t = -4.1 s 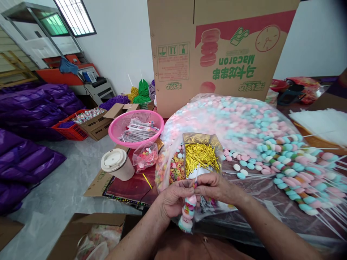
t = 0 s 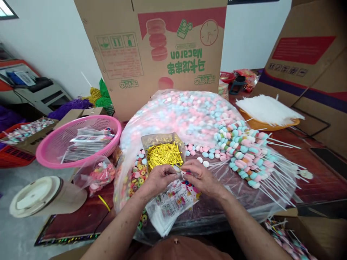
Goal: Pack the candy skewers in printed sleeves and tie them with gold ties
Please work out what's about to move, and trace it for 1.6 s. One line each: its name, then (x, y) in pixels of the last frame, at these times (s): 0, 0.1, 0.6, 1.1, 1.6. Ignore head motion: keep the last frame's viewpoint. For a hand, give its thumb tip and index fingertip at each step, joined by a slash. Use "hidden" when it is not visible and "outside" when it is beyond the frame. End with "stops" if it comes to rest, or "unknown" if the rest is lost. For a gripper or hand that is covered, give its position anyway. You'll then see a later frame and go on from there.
printed clear sleeve: (175, 178) (175, 175) (175, 167) (166, 171) (173, 181)
pastel marshmallow skewer: hidden hidden (235, 133) (222, 154) (206, 180)
left hand: (178, 177)/(176, 179) (178, 176)/(176, 180) (169, 169)/(172, 171) (156, 172)/(162, 172) (163, 180)/(166, 184)
right hand: (183, 175)/(180, 174) (183, 174)/(181, 175) (217, 140)/(219, 152) unknown

